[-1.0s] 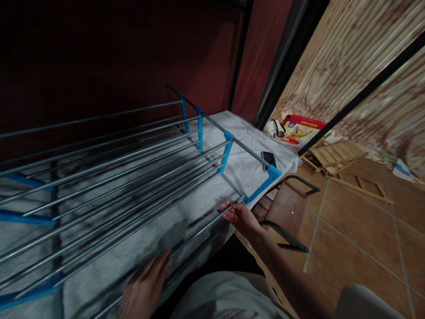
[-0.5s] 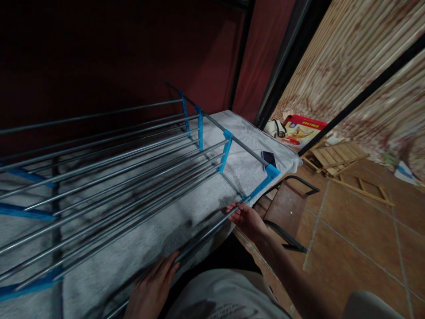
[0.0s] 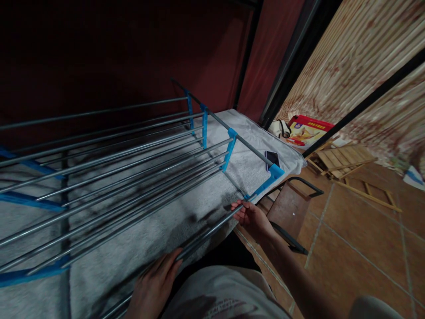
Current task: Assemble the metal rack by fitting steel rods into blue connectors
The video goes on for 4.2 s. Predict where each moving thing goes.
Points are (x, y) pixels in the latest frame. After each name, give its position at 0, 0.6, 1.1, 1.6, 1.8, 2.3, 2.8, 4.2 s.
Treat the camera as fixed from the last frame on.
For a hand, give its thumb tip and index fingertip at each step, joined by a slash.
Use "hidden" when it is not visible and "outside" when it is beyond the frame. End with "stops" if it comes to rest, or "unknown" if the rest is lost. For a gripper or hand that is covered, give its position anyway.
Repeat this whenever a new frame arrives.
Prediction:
steel rod: (188, 249) (183, 254) (194, 246) (197, 247) (196, 245) (193, 240) (181, 234) (189, 231)
left hand: (179, 267)/(183, 250) (180, 262)/(184, 250) (175, 271)/(185, 249) (178, 269)/(185, 251) (171, 271)/(178, 254) (152, 275)/(164, 255) (158, 256)/(166, 248) (163, 290)/(162, 272)
right hand: (242, 205)/(238, 202) (241, 205)/(238, 205) (235, 214)/(233, 211) (234, 217)/(234, 214) (233, 218)/(234, 214) (229, 211)/(226, 210) unknown

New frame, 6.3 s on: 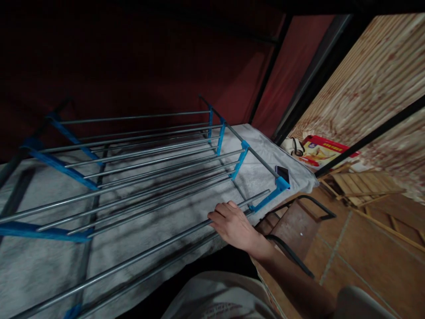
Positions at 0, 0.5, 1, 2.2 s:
steel rod: (179, 236) (181, 232) (177, 236) (180, 245)
right hand: (210, 223)/(211, 221) (209, 220)/(207, 217) (217, 219)/(211, 214) (213, 235)/(204, 223)

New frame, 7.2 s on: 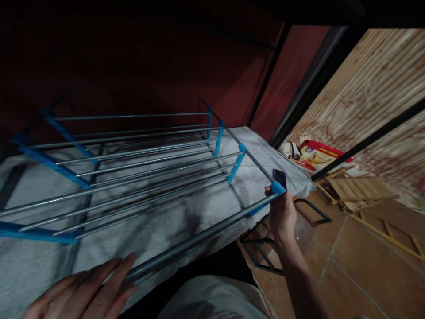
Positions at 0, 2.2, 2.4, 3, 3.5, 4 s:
metal rack with blue connectors: (166, 177) hidden (161, 185) (142, 189) (137, 193) (137, 192)
steel rod: hidden hidden (184, 256) (167, 258) (157, 265) (160, 264)

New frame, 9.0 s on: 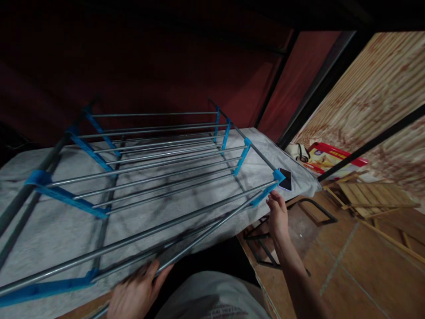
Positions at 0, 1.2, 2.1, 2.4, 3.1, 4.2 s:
steel rod: (176, 220) (176, 220) (176, 220) (174, 228) (170, 236) (174, 228)
steel rod: (193, 245) hidden (194, 231) (193, 231) (196, 234) (192, 227)
right hand: (271, 200)/(271, 193) (266, 204)/(272, 193) (188, 240)/(182, 233) (190, 239)/(183, 232) (211, 223)/(190, 227) (200, 226)/(192, 229)

